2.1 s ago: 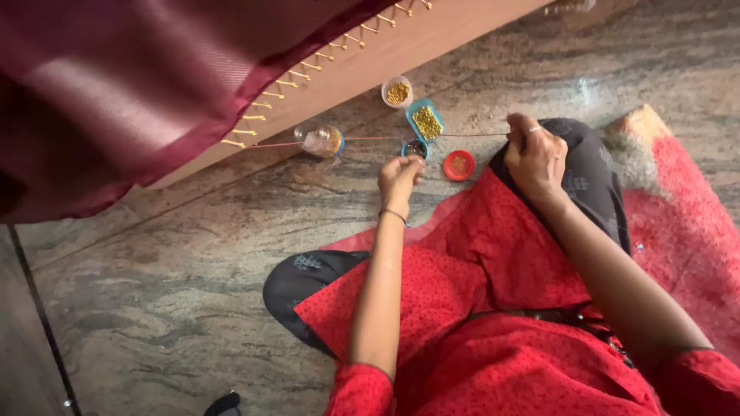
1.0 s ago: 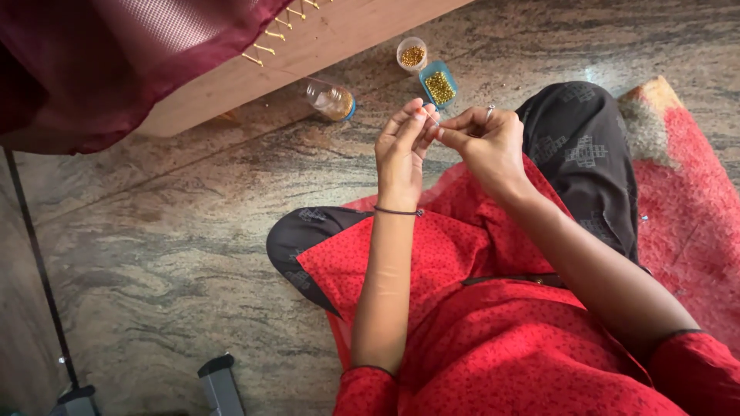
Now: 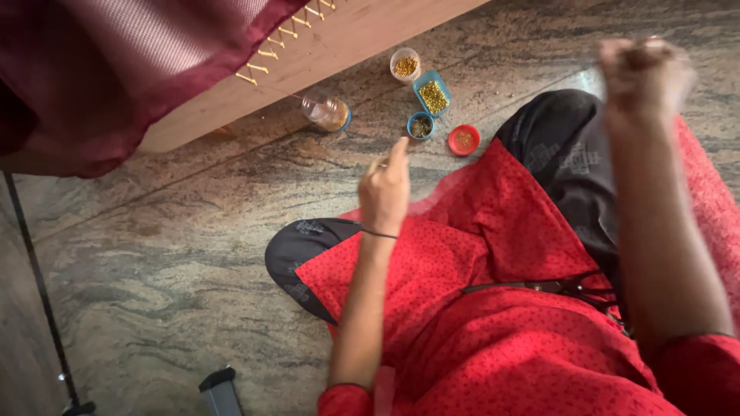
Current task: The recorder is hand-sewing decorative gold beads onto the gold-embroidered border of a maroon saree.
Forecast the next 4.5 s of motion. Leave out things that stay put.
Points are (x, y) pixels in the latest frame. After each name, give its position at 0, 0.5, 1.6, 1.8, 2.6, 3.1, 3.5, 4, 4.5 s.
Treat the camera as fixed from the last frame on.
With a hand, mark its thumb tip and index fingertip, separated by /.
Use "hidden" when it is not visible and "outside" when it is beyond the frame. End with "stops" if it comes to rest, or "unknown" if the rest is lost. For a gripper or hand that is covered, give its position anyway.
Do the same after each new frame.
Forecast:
needle with maroon thread: (606, 55) (693, 115) (559, 104) (554, 98) (436, 151) stops
gold tube bead: (316, 104) (250, 93) (289, 117) stops
left hand: (401, 158)/(402, 136) (276, 113)/(279, 100) (441, 111)/(431, 116) (433, 136)/(429, 138) (416, 138)/(431, 132) (418, 140)/(431, 132) (418, 142)/(433, 136) (421, 146)/(434, 140) (416, 146)/(428, 141)
right hand: (651, 51)/(652, 50) (711, 94)/(698, 105) (562, 99)/(564, 97) (560, 93)/(561, 90) (448, 154)/(458, 148) (445, 151)/(458, 144) (444, 154)/(457, 149) (445, 157)/(455, 153) (444, 159)/(455, 158)

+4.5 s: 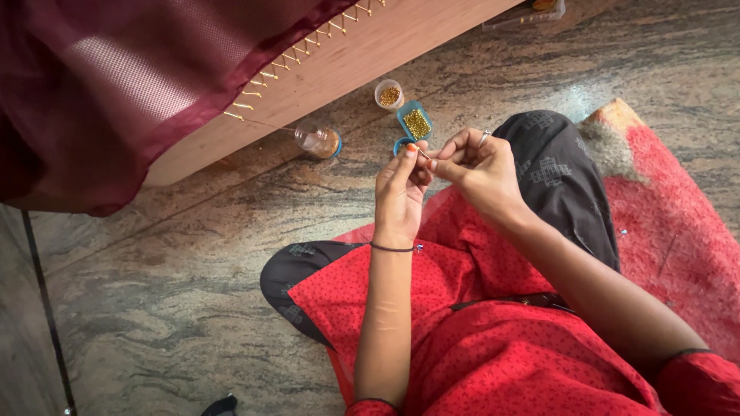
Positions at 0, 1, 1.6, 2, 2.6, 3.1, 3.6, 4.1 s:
needle with maroon thread: (425, 156) (435, 168) (551, 109) (518, 125) (509, 126) (512, 124) (505, 126) (495, 127)
left hand: (408, 151)/(420, 146) (433, 168)/(429, 168) (374, 170)/(375, 169) (450, 167)/(452, 167) (457, 155)/(458, 157) (362, 145)/(359, 140) (361, 141)/(363, 140) (385, 163)/(390, 168)
right hand: (435, 161)/(445, 159) (440, 171)/(434, 162) (572, 96)/(577, 93) (540, 110)/(541, 108) (530, 111)/(530, 113) (536, 109)/(536, 110) (525, 114)/(524, 117) (509, 113)/(510, 111)

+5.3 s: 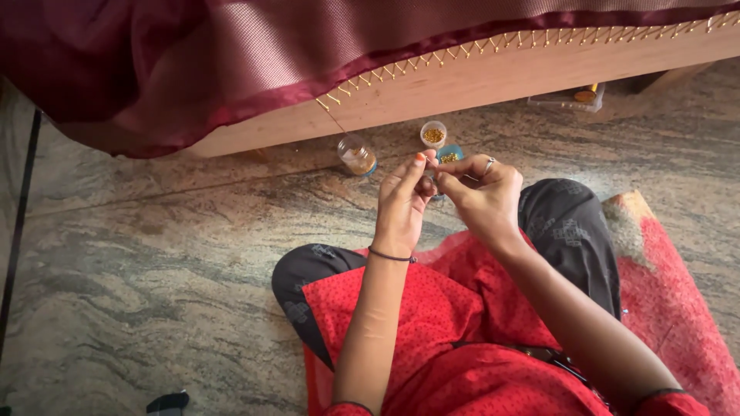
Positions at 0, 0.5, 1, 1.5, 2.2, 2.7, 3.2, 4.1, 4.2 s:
needle with maroon thread: (432, 169) (433, 170) (433, 174) (427, 175) (415, 175) stops
left hand: (417, 161)/(430, 155) (418, 164)/(430, 159) (417, 165)/(429, 161) (411, 167)/(423, 162) (403, 171)/(414, 164) (404, 169)/(414, 162) (406, 169)/(418, 165) (403, 172)/(412, 166) (402, 172)/(411, 165)
right hand: (442, 174)/(442, 170) (441, 177)/(441, 173) (441, 179)/(439, 174) (436, 180)/(434, 176) (426, 179)/(427, 177) stops

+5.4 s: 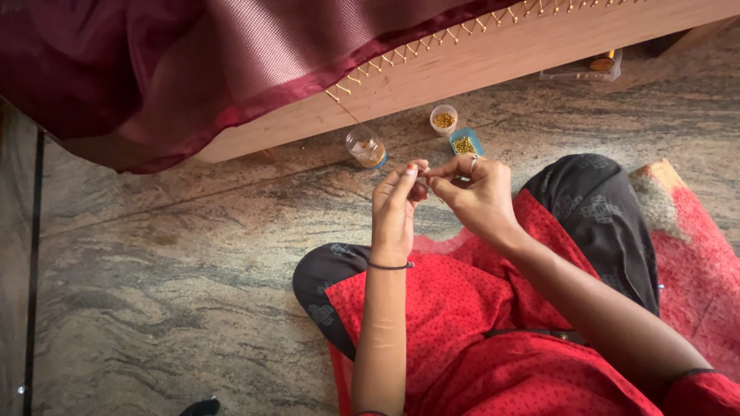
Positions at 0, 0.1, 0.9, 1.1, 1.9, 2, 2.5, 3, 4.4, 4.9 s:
needle with maroon thread: (423, 173) (423, 172) (424, 169) (432, 173) (402, 179) (399, 180) (382, 184) (397, 240) (354, 145) (343, 140)
left hand: (410, 170)/(424, 165) (409, 169)/(424, 166) (417, 169)/(425, 165) (424, 173)/(424, 166) (327, 165)/(323, 160) (329, 168)/(326, 162) (373, 181)/(372, 171) (325, 159)/(335, 156) (335, 142)/(338, 127) (333, 144)/(334, 126)
right hand: (434, 178)/(434, 175) (435, 180)/(433, 176) (433, 174)/(432, 170) (438, 175)/(436, 169) outside/(731, 101) outside/(727, 114) (398, 185)/(393, 176) (404, 243)/(402, 241) (365, 148)/(365, 139) (350, 156)/(349, 151)

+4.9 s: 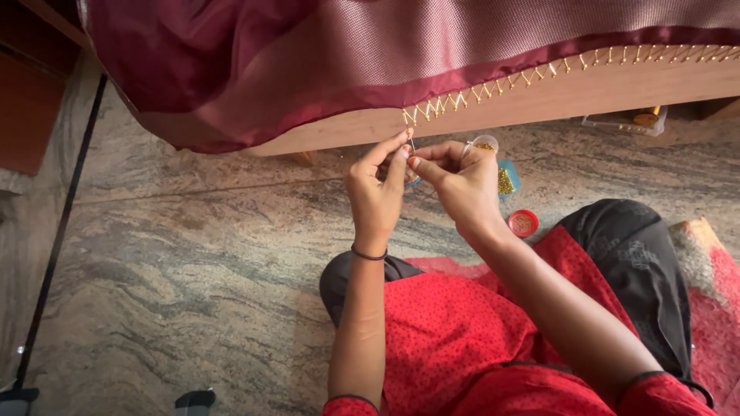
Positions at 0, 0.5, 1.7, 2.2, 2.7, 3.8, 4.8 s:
needle with maroon thread: (413, 146) (412, 147) (417, 127) (603, 82) hidden (473, 85) (516, 39)
left hand: (405, 148)/(408, 131) (401, 151)/(407, 134) (397, 152)/(406, 131) (394, 158)/(411, 134) (397, 152)/(414, 129) (373, 136)/(375, 134) (385, 126)/(379, 118)
right hand: (417, 162)/(416, 157) (416, 155)/(418, 152) (417, 139)/(419, 120) (661, 67)/(652, 57) (702, 110)/(705, 104) (475, 84)/(478, 88) (518, 33)/(522, 41)

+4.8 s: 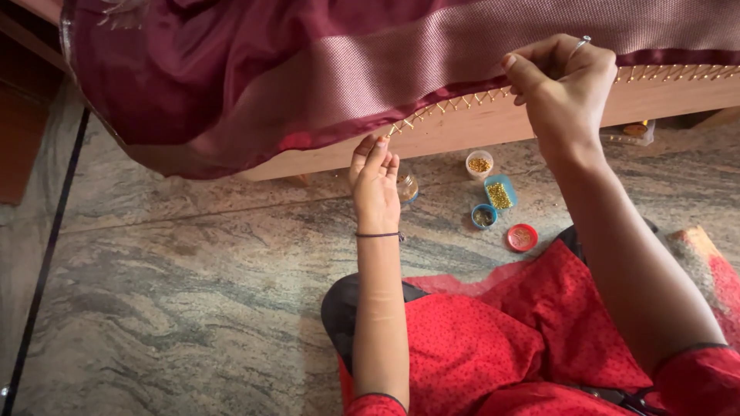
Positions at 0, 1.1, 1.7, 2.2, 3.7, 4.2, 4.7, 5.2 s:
needle with maroon thread: (506, 61) (490, 49) (473, 47) (472, 35) (455, 45) (460, 22) stops
left hand: (379, 143)/(372, 136) (393, 151)/(389, 150) (407, 151)/(392, 139) (398, 150)/(395, 149) (400, 149)/(395, 144) (397, 152)/(391, 152) (403, 155)/(379, 144) (403, 149)/(395, 151)
right hand: (509, 56)/(513, 63) (499, 45)/(499, 48) (483, 43)/(485, 46) (483, 29)/(489, 40) (468, 37)/(470, 41) (474, 11)/(471, 19) (476, 17)/(476, 21) (478, 20)/(479, 28)

